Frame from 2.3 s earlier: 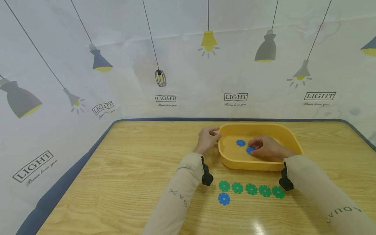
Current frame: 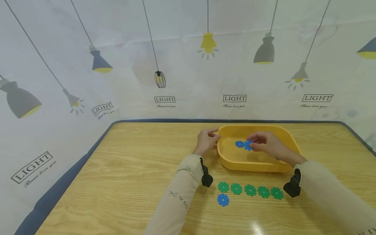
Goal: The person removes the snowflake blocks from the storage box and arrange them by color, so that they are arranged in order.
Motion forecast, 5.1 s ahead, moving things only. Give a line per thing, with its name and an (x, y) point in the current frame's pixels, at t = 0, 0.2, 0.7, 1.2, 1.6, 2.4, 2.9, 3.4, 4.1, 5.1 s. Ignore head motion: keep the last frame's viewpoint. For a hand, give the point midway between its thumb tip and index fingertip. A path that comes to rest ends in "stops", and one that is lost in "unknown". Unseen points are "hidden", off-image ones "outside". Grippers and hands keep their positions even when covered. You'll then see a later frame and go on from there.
blue snowflake block: (248, 146) (248, 149) (242, 170) (239, 192) (238, 197) (238, 200) stops
right hand: (245, 141) (245, 145) (238, 164) (235, 185) (233, 190) (233, 193) (234, 188) (244, 160) (255, 137) (261, 141)

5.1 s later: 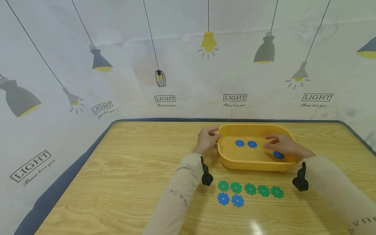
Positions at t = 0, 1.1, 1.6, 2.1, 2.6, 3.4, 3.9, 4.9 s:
blue snowflake block: (278, 155) (266, 154) (255, 152) (252, 152) (252, 152) (251, 149) (252, 142) (251, 157)
right hand: (261, 141) (256, 144) (250, 145) (248, 149) (248, 150) (248, 146) (249, 139) (249, 153)

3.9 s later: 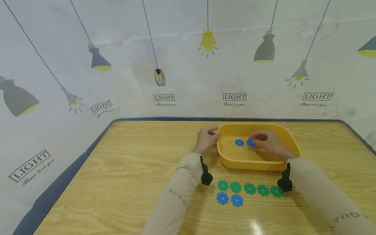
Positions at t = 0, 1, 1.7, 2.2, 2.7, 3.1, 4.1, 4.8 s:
blue snowflake block: (251, 142) (250, 157) (251, 192) (251, 197) (251, 201) stops
right hand: (248, 139) (249, 152) (247, 183) (247, 190) (247, 193) (247, 192) (250, 155) (248, 130)

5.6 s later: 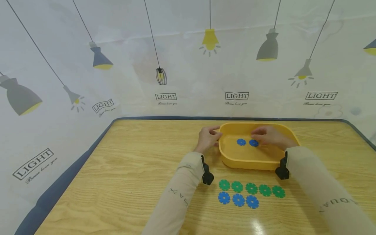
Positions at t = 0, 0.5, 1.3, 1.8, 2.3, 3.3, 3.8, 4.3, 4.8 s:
blue snowflake block: (254, 143) (254, 143) (252, 146) (252, 148) (253, 145) (263, 129) (263, 140) (269, 153) (266, 174)
right hand: (249, 134) (247, 136) (246, 144) (246, 146) (247, 143) (257, 125) (258, 135) (263, 148) (261, 168)

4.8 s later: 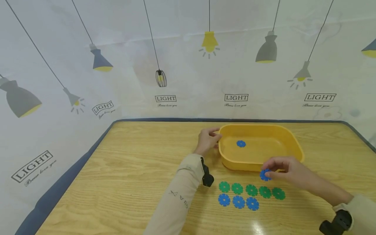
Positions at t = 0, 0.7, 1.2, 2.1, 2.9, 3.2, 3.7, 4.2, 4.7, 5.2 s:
blue snowflake block: (266, 175) (270, 196) (269, 201) (268, 205) stops
right hand: (261, 169) (263, 189) (262, 194) (261, 196) (258, 153) (249, 136) (241, 129) (239, 135) (238, 138) (238, 142)

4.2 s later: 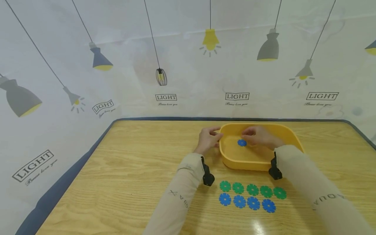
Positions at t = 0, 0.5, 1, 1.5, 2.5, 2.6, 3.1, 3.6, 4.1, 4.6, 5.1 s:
blue snowflake block: (242, 143) (242, 143) (241, 145) (240, 146) (241, 146) (241, 146) (238, 143) (253, 146) (265, 159) (272, 176) (280, 192)
right hand: (240, 134) (239, 137) (239, 141) (237, 144) (238, 142) (238, 142) (236, 139) (250, 141) (261, 154) (268, 171) (274, 184)

